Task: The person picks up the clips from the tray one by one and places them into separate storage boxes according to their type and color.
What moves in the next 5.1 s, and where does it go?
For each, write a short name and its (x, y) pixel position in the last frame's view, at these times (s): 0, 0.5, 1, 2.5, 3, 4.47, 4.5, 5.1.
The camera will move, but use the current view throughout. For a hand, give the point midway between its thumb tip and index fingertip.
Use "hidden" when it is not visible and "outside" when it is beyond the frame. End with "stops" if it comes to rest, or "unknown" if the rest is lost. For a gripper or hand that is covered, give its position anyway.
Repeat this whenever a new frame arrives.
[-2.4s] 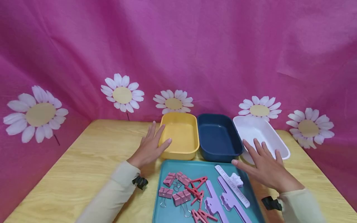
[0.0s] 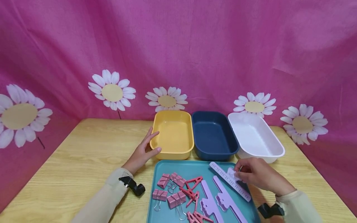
long purple bag clip: (231, 180) (233, 176) (238, 162) (249, 136) (251, 134) (247, 143) stops
right hand: (233, 172) (237, 168) (243, 154) (256, 133) (258, 130) (251, 138) stops

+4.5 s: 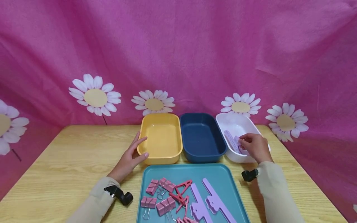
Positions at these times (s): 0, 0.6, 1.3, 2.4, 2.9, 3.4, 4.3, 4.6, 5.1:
right hand: (238, 138) (237, 140) (237, 140) (232, 138) (227, 148) (219, 166) (213, 196) (211, 200) (211, 200)

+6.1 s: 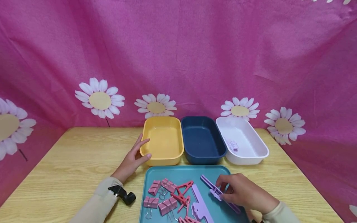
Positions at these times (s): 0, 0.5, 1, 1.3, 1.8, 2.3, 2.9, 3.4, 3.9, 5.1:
long purple bag clip: (219, 193) (221, 188) (221, 187) (221, 186) (224, 182) (231, 164) (241, 141) (243, 134) (244, 137) (242, 143)
right hand: (217, 189) (222, 181) (224, 178) (224, 177) (227, 173) (236, 158) (248, 137) (251, 129) (251, 132) (247, 137)

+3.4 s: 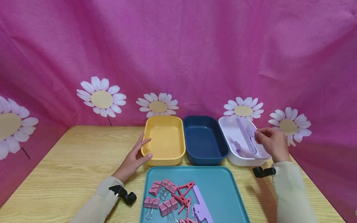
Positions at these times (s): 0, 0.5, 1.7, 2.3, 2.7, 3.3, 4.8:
long purple bag clip: (247, 134) (248, 137) (246, 144) (245, 144) (243, 146) (242, 147) (240, 147)
right hand: (255, 130) (254, 132) (250, 138) (249, 139) (248, 140) (247, 142) (246, 143)

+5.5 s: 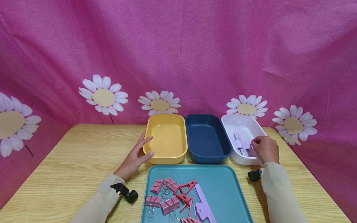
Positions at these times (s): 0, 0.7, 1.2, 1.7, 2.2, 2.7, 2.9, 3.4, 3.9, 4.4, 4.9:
right hand: (250, 141) (249, 141) (249, 141) (248, 137) (245, 140) (229, 149) (224, 154) (212, 167) (203, 187) (199, 208) (198, 212)

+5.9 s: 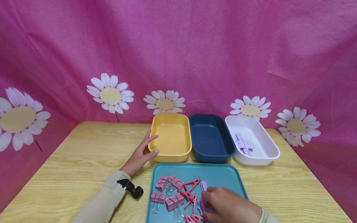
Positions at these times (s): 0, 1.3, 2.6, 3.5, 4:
long purple bag clip: (206, 204) (217, 192) (219, 185) (225, 169) (232, 161)
right hand: (203, 208) (219, 188) (220, 173) (229, 160) (237, 152)

